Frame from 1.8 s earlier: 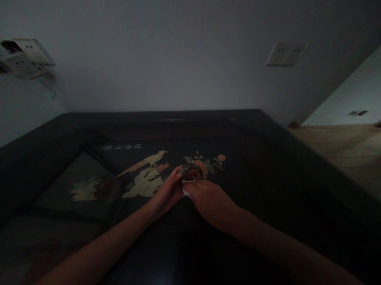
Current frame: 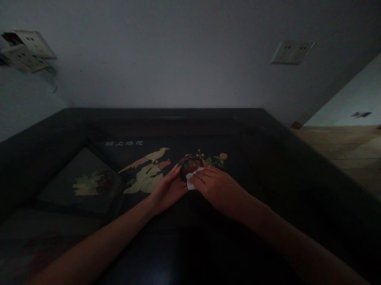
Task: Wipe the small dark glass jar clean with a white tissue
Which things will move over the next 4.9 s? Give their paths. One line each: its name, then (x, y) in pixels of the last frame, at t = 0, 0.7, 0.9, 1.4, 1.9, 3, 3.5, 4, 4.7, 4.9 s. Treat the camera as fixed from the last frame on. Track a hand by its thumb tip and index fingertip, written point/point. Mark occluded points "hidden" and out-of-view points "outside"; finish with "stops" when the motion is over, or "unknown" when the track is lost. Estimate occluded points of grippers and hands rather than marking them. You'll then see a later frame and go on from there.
white tissue: (192, 180) (183, 185) (182, 187) (184, 186) (184, 188) (184, 188) (186, 184) (187, 188) (185, 181) (186, 183)
left hand: (182, 168)/(189, 158) (182, 165)/(197, 167) (183, 166)/(197, 168) (184, 166)/(195, 168) (184, 166)/(195, 165) (184, 166)/(196, 165) (184, 166)/(198, 168) (185, 166)/(198, 165) (183, 167)/(194, 165) (183, 166)/(196, 167)
right hand: (196, 186)/(190, 183) (184, 194)/(179, 180) (185, 194)/(180, 182) (187, 193)/(184, 181) (184, 195)/(179, 181) (183, 191)/(177, 178) (187, 197)/(182, 180) (190, 203)/(186, 188) (190, 188)/(185, 186) (188, 190)/(184, 184)

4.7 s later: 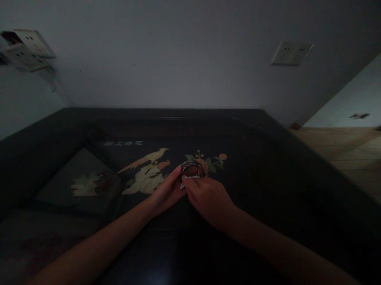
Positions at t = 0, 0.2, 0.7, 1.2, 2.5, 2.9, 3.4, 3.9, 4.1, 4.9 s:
white tissue: (185, 181) (185, 184) (183, 187) (185, 186) (187, 180) (186, 182) (186, 182) (191, 179) (188, 184) (193, 179)

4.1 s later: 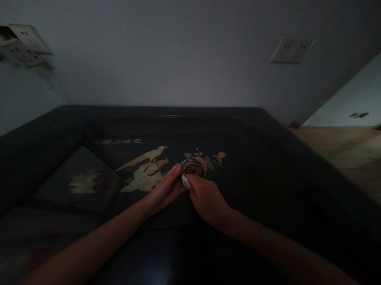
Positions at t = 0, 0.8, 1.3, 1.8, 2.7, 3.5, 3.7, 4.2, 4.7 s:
white tissue: (186, 182) (191, 177) (182, 181) (192, 175) (194, 176) (185, 189) (188, 178) (196, 175) (186, 185)
right hand: (190, 184)/(182, 181) (189, 187)/(186, 182) (187, 186)/(180, 182) (189, 189)/(186, 178) (190, 191)/(189, 178) (185, 183)/(174, 179) (189, 187)/(182, 183) (188, 188)/(183, 181) (182, 196)/(177, 174)

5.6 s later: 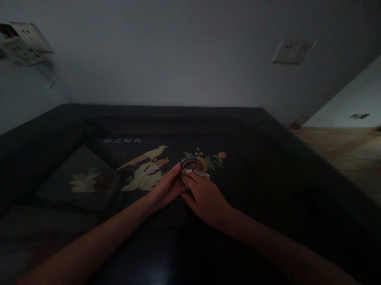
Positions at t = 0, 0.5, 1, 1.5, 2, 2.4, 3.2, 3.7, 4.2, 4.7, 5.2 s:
white tissue: (196, 173) (196, 173) (196, 173) (195, 174) (198, 173) (186, 181) (188, 180) (194, 173) (196, 174) (187, 184) (197, 171)
right hand: (183, 192)/(180, 180) (188, 188)/(183, 184) (185, 191)/(181, 180) (187, 189)/(181, 182) (187, 189)/(183, 182) (183, 193)/(178, 177) (184, 189)/(181, 182) (189, 188)/(183, 184) (189, 187)/(184, 182) (186, 193)/(178, 179) (194, 184)/(187, 184)

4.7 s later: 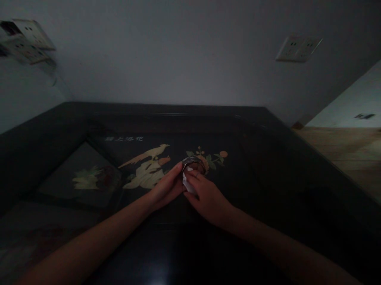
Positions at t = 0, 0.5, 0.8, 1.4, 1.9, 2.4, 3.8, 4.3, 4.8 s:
white tissue: (188, 183) (198, 170) (199, 171) (195, 175) (201, 172) (190, 180) (187, 184) (199, 177) (187, 183)
left hand: (185, 163)/(196, 164) (183, 165)/(193, 161) (191, 182)/(194, 163) (182, 170)/(193, 161) (178, 161)/(194, 163) (184, 166)/(196, 163) (183, 163)/(196, 162) (183, 166)/(197, 168) (184, 162)/(199, 166)
right hand: (187, 191)/(179, 177) (195, 183)/(189, 182) (199, 178)/(196, 181) (187, 187)/(188, 183) (192, 192)/(187, 187) (183, 200)/(180, 178) (182, 198)/(178, 176) (193, 195)/(187, 191) (181, 191)/(176, 177)

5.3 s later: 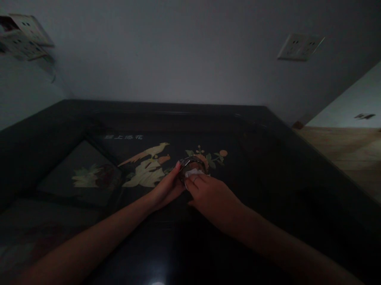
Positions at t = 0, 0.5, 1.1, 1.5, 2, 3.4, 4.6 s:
white tissue: (194, 173) (190, 185) (190, 173) (197, 172) (185, 182) (189, 171) (197, 172)
right hand: (188, 199)/(183, 184) (180, 204)/(177, 178) (190, 200)/(180, 181) (188, 199)/(184, 184) (179, 202)/(178, 171) (192, 187)/(179, 180) (195, 187)/(188, 185)

